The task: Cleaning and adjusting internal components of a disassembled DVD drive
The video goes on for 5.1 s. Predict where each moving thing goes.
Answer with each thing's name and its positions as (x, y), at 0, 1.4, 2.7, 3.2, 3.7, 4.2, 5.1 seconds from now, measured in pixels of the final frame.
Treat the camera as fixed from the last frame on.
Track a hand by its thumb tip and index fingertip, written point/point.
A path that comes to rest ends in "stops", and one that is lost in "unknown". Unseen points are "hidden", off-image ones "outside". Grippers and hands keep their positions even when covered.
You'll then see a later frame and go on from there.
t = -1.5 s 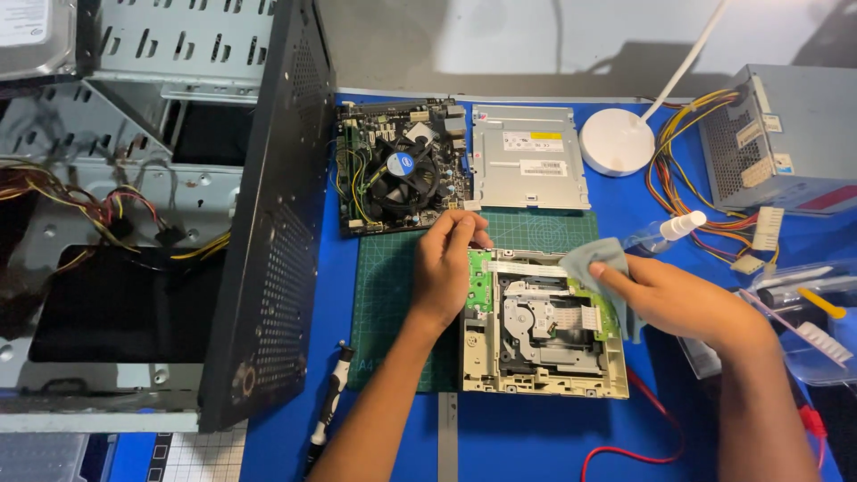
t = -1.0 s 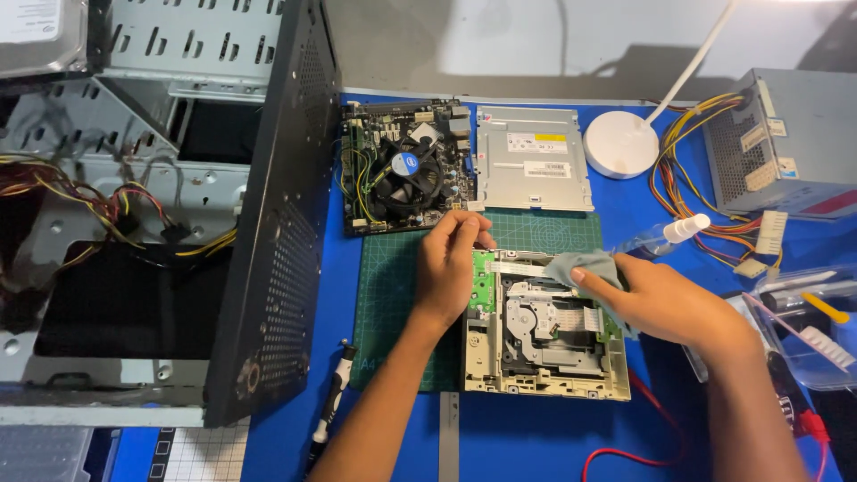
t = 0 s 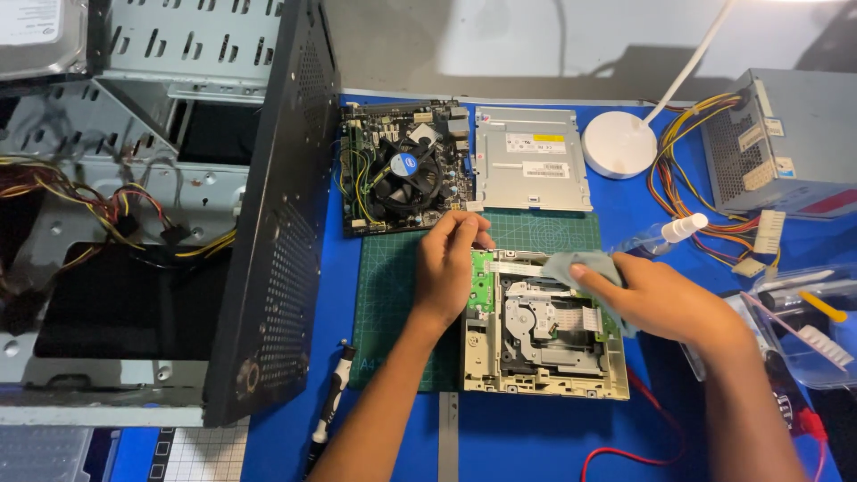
light blue-grey cleaning cloth: (587, 273) (592, 278) (606, 274) stops
right hand: (572, 268)/(592, 297) (582, 283)/(615, 305) (598, 270)/(629, 316) (586, 273)/(631, 316) (599, 270)/(639, 314) (593, 264)/(621, 309) (593, 270)/(627, 312)

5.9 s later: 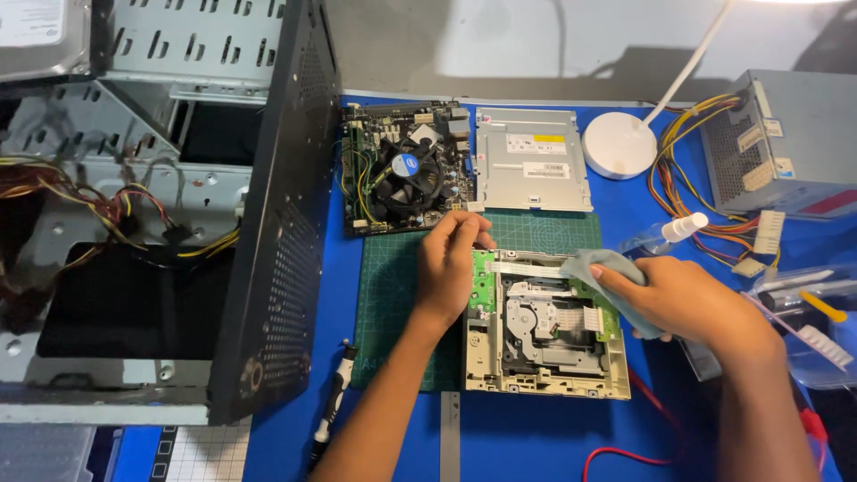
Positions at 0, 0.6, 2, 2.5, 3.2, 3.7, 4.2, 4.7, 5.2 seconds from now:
right hand: (594, 270)/(635, 315) (584, 271)/(630, 314) (580, 270)/(630, 316) (585, 265)/(627, 308) (582, 278)/(637, 315) (577, 275)/(630, 315) (596, 283)/(658, 315) (596, 282)/(657, 320) (587, 271)/(632, 326)

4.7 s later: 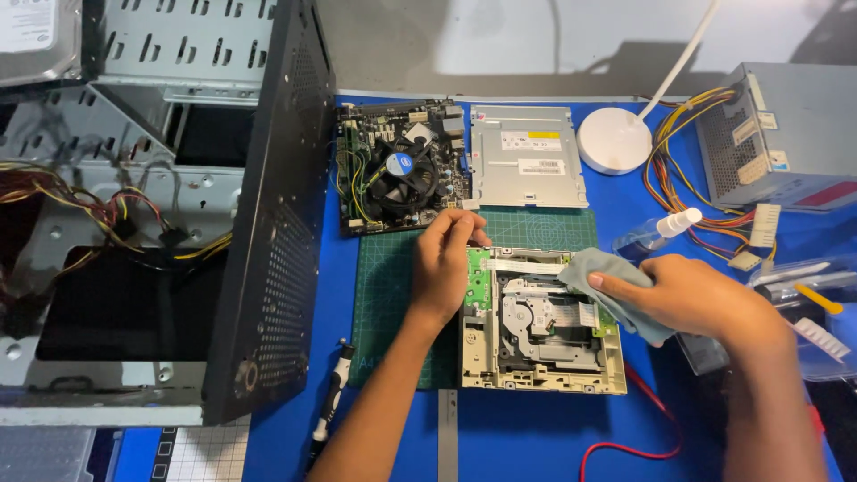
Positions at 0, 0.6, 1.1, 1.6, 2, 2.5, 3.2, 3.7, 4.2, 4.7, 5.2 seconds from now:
light blue-grey cleaning cloth: (603, 276) (594, 272) (588, 270) (583, 270) (574, 264) (552, 264) (506, 254) (502, 251) (499, 256) (503, 262) (503, 290)
right hand: (589, 278)/(651, 316) (580, 267)/(626, 322) (577, 267)/(619, 315) (569, 265)/(622, 304) (554, 264)/(608, 288) (534, 270)/(597, 222) (516, 290)/(485, 268) (533, 304)/(480, 263) (531, 313)/(473, 268) (530, 322)/(469, 278) (527, 350)/(478, 300)

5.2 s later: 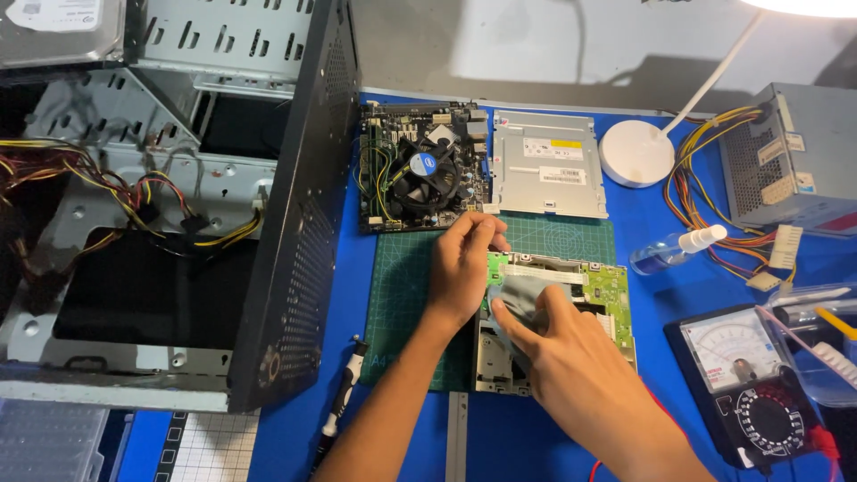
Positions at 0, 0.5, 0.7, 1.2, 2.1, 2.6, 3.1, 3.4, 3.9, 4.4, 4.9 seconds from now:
light blue-grey cleaning cloth: (520, 297) (519, 295) (519, 293) (514, 297) (544, 291) (567, 281) (604, 283) (646, 268) (593, 295) (579, 305) (568, 310)
right hand: (541, 359)/(494, 306) (531, 348)/(495, 292) (532, 351)/(496, 295) (540, 342)/(504, 280) (558, 334)/(561, 280) (598, 294)/(592, 286) (634, 268)/(609, 285) (630, 273)/(633, 275) (576, 312)/(558, 269) (579, 320)/(555, 302) (567, 317)/(552, 296)

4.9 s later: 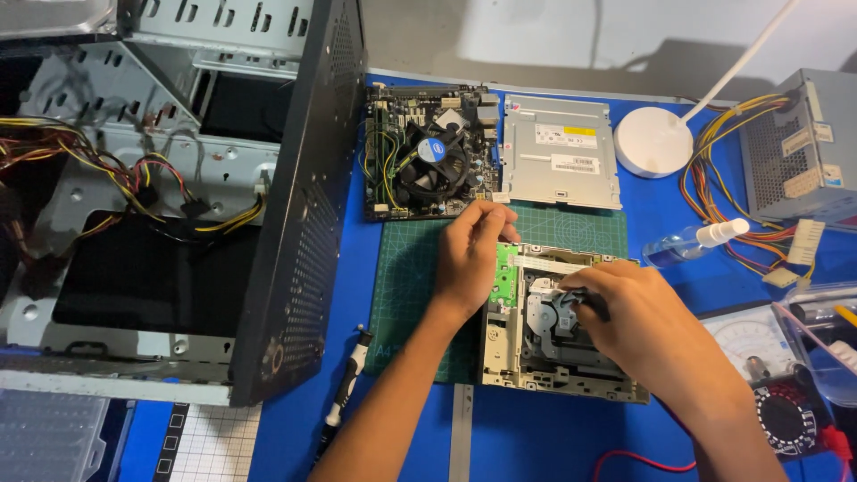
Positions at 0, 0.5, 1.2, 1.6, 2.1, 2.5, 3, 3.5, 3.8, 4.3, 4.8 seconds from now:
light blue-grey cleaning cloth: (578, 303) (579, 303) (575, 302) (564, 319) (564, 317) (566, 316) (566, 318) (565, 312) stops
right hand: (578, 310)/(562, 288) (582, 314)/(567, 294) (576, 311)/(575, 299) (572, 325)/(563, 316) (586, 319)/(560, 313) (582, 329)/(550, 305) (591, 312)/(559, 307) (589, 325)/(567, 323) (578, 331)/(560, 305) (585, 324)/(563, 301) (580, 324)/(570, 309)

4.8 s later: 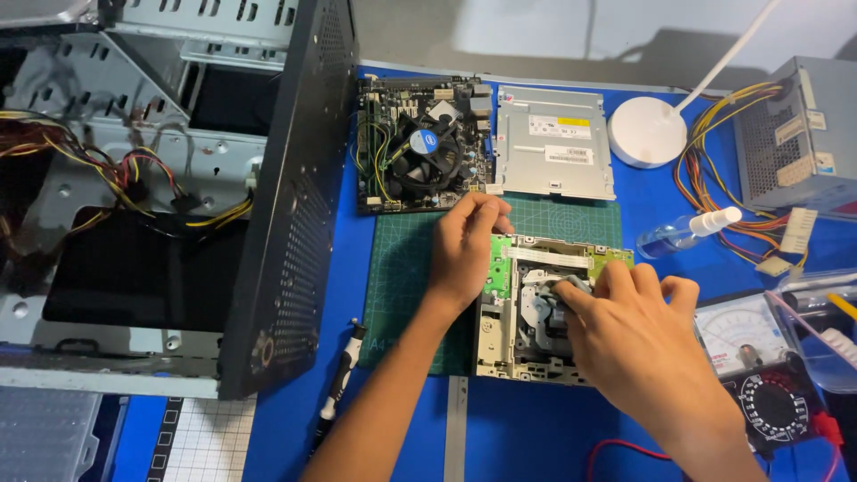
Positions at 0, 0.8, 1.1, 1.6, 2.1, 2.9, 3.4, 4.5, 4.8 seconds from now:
light blue-grey cleaning cloth: (560, 300) (559, 296) (548, 297) (540, 304) (590, 284) (569, 260) (572, 258) (584, 260) (585, 262)
left hand: (492, 203)/(508, 216) (493, 203)/(509, 215) (493, 204)/(509, 217) (493, 204)/(509, 217) (494, 203)/(510, 216) (551, 261)/(550, 247) (543, 253)/(546, 246) stops
right hand: (573, 315)/(563, 301) (575, 328)/(548, 296) (563, 334)/(544, 292) (538, 312)/(552, 310) (585, 307)/(579, 294) (566, 268)/(550, 252) (567, 267)/(550, 251) (552, 254)/(567, 263) (565, 266)/(551, 253)

